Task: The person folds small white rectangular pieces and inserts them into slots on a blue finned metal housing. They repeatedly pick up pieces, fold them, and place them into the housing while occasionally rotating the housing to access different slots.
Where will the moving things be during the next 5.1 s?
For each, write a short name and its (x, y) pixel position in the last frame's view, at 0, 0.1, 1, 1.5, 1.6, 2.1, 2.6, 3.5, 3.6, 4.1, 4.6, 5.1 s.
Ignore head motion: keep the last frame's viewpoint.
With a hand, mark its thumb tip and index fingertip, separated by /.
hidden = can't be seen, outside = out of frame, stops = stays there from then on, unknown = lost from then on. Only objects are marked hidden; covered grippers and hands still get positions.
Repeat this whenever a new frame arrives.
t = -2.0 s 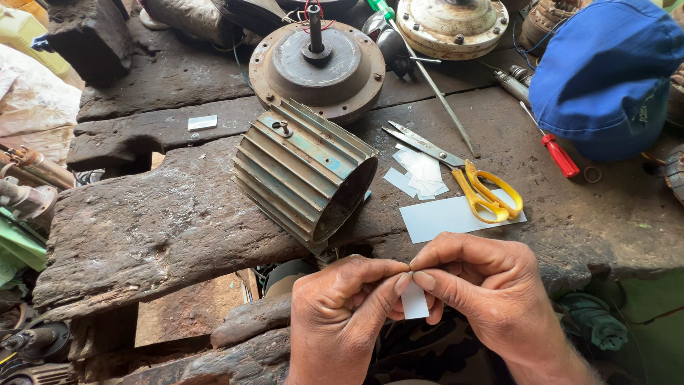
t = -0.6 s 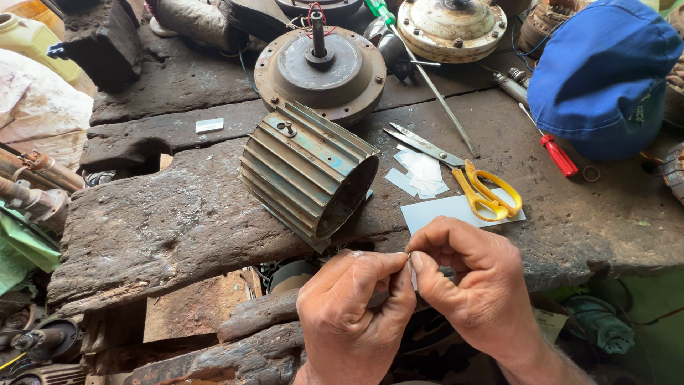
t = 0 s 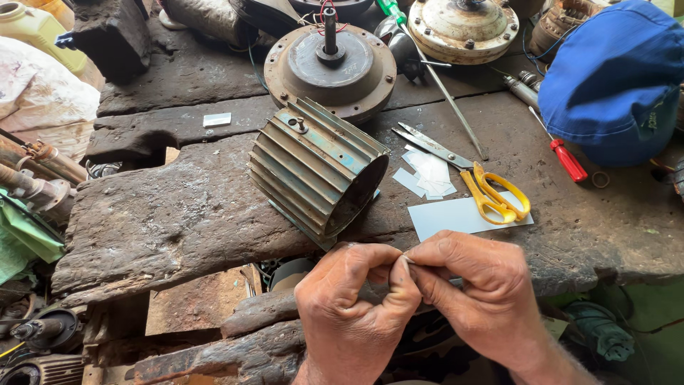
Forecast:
small white rectangular piece: (407, 260) (404, 261) (417, 280) (419, 284) (420, 286) (421, 254) (414, 276) (418, 276) (416, 274) (406, 274) (422, 268) (412, 257)
left hand: (404, 260)/(394, 256) (397, 256)/(389, 250) (410, 272)/(409, 256) (411, 274)/(409, 262) (411, 274)/(409, 262) (420, 268)/(402, 253) (412, 266)/(399, 248) (412, 272)/(405, 266) (409, 271)/(401, 265) (400, 266)/(393, 260) (422, 284)/(421, 256) (400, 255)/(394, 236)
right hand: (407, 274)/(408, 264) (404, 273)/(403, 260) (427, 271)/(426, 256) (430, 270)/(422, 254) (430, 271)/(422, 255) (426, 266)/(432, 254) (426, 266)/(425, 251) (436, 272)/(424, 259) (422, 278)/(418, 269) (413, 280)/(417, 269) (435, 265)/(428, 256) (412, 273)/(410, 246)

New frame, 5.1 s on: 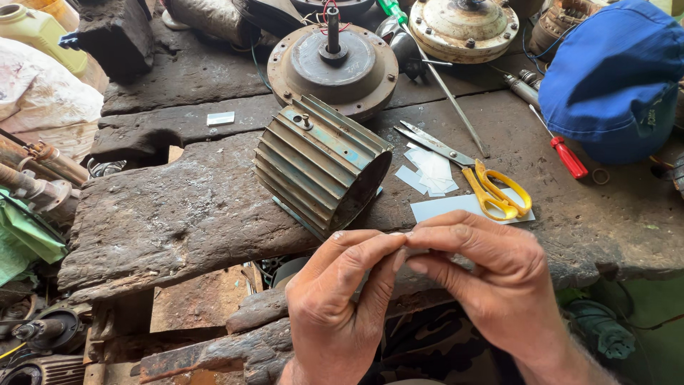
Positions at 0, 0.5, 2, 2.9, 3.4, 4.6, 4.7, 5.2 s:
blue finned metal housing: (323, 168) (323, 167) (342, 146) (343, 149) (342, 148) (319, 162) stops
small white rectangular piece: (415, 252) (388, 184) hidden hidden hidden (401, 239) (404, 241) (418, 254)
left hand: (403, 251)/(397, 231) (293, 168)/(297, 159) (328, 97)/(335, 140) (330, 98)/(333, 141) (329, 98)/(332, 143) (346, 241)/(325, 230) (381, 258)/(366, 248) (409, 243)/(407, 231)
right hand: (414, 269)/(412, 242) (388, 193)/(380, 163) (377, 162)/(381, 152) (378, 175)/(374, 164) (381, 173)/(378, 156) (383, 248)/(404, 235) (392, 239)/(404, 245) (418, 233)/(415, 227)

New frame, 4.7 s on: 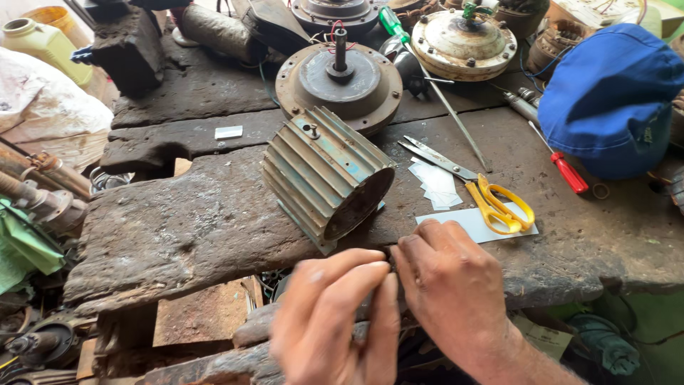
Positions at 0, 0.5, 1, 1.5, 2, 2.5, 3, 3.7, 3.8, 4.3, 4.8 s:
small white rectangular piece: (408, 254) (423, 267) (418, 280) (423, 285) (429, 293) (427, 258) (424, 283) (423, 288) (424, 287) (419, 277) (405, 263)
left hand: (389, 271)/(375, 261) (414, 256)/(411, 244) (412, 267)/(411, 250) (415, 271)/(414, 259) (419, 276)/(417, 268) (426, 276)/(416, 259) (419, 270)/(410, 255) (421, 278)/(409, 274) (422, 279)/(408, 271) (417, 274)/(405, 270) (399, 260)/(391, 239)
right hand: (396, 252)/(408, 257) (422, 246)/(419, 240) (430, 273)/(427, 255) (433, 273)/(429, 257) (436, 274)/(426, 263) (428, 272)/(435, 259) (432, 268)/(430, 256) (425, 271)/(426, 266) (426, 271)/(426, 266) (420, 287)/(417, 282) (418, 271)/(412, 259)

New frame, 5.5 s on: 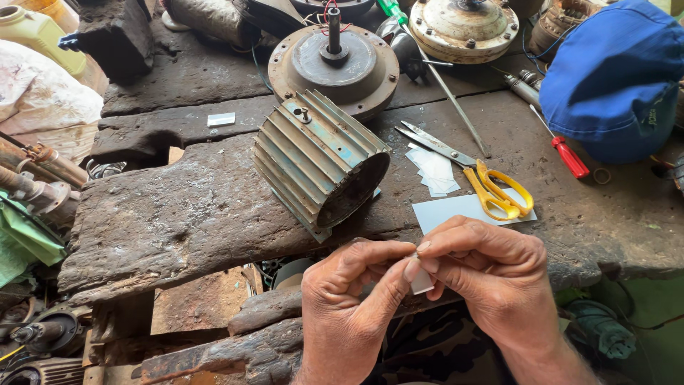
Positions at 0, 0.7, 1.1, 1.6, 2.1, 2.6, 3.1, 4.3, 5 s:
small white rectangular piece: (420, 277) (424, 285) (420, 250) (423, 268) (430, 285) (427, 280) (416, 266) (410, 253) (388, 217)
left hand: (413, 269)/(412, 253) (413, 270)/(413, 259) (414, 260)/(401, 252) (415, 262)/(408, 247) (418, 265)/(411, 259) (423, 274)/(410, 268) (411, 263)/(401, 259) (410, 263)/(406, 247) (355, 220)/(328, 199)
right hand: (430, 267)/(428, 252) (435, 268)/(426, 255) (431, 261)/(433, 251) (433, 262)/(435, 234) (434, 268)/(430, 264) (429, 262)/(423, 261) (418, 273)/(418, 259) (421, 263)/(407, 246) (400, 231)/(390, 207)

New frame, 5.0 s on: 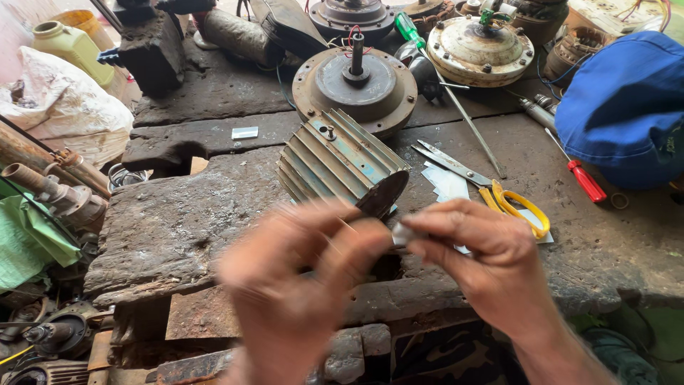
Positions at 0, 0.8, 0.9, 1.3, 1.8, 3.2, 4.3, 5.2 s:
blue finned metal housing: (343, 171) (349, 177) (348, 176) (344, 175) (344, 175) (344, 175) (351, 176) (359, 168)
small white rectangular piece: (402, 233) (407, 309) (403, 316) (420, 262) (427, 255) (406, 263) hidden hidden
left hand: (373, 235)/(347, 213) (296, 141)/(300, 182) (295, 142)/(304, 180) (304, 147)/(294, 132) (405, 271)/(397, 229) (396, 269)/(394, 247) (341, 168)/(323, 164) (352, 125)/(347, 161)
right hand: (414, 248)/(405, 224) (403, 320)/(393, 283) (408, 326)/(393, 291) (422, 273)/(419, 264) (444, 279)/(430, 241) (404, 284)/(404, 239) (397, 199)/(395, 184) (389, 186)/(401, 167)

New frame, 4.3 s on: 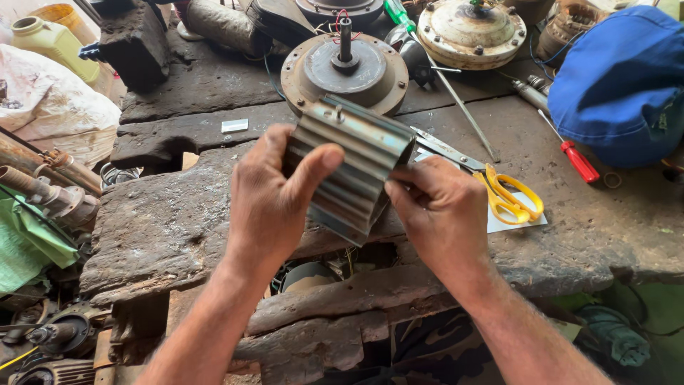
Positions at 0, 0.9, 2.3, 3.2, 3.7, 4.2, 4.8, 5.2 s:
small white rectangular piece: hidden hidden hidden hidden (415, 231) (410, 263) (418, 262) (415, 269)
left hand: (333, 158)/(315, 155) (343, 114)/(340, 150) (331, 136)/(338, 159) (304, 133)/(317, 154) (309, 129)/(320, 153) (315, 126)/(275, 94) (413, 255)/(407, 231) (409, 257)/(407, 241)
right hand: (391, 187)/(389, 172) (383, 174)/(395, 155) (386, 192)/(382, 177) (423, 216)/(420, 186) (415, 252)/(419, 235) (420, 289)/(420, 272) (428, 258)/(424, 226) (427, 263)/(422, 243)

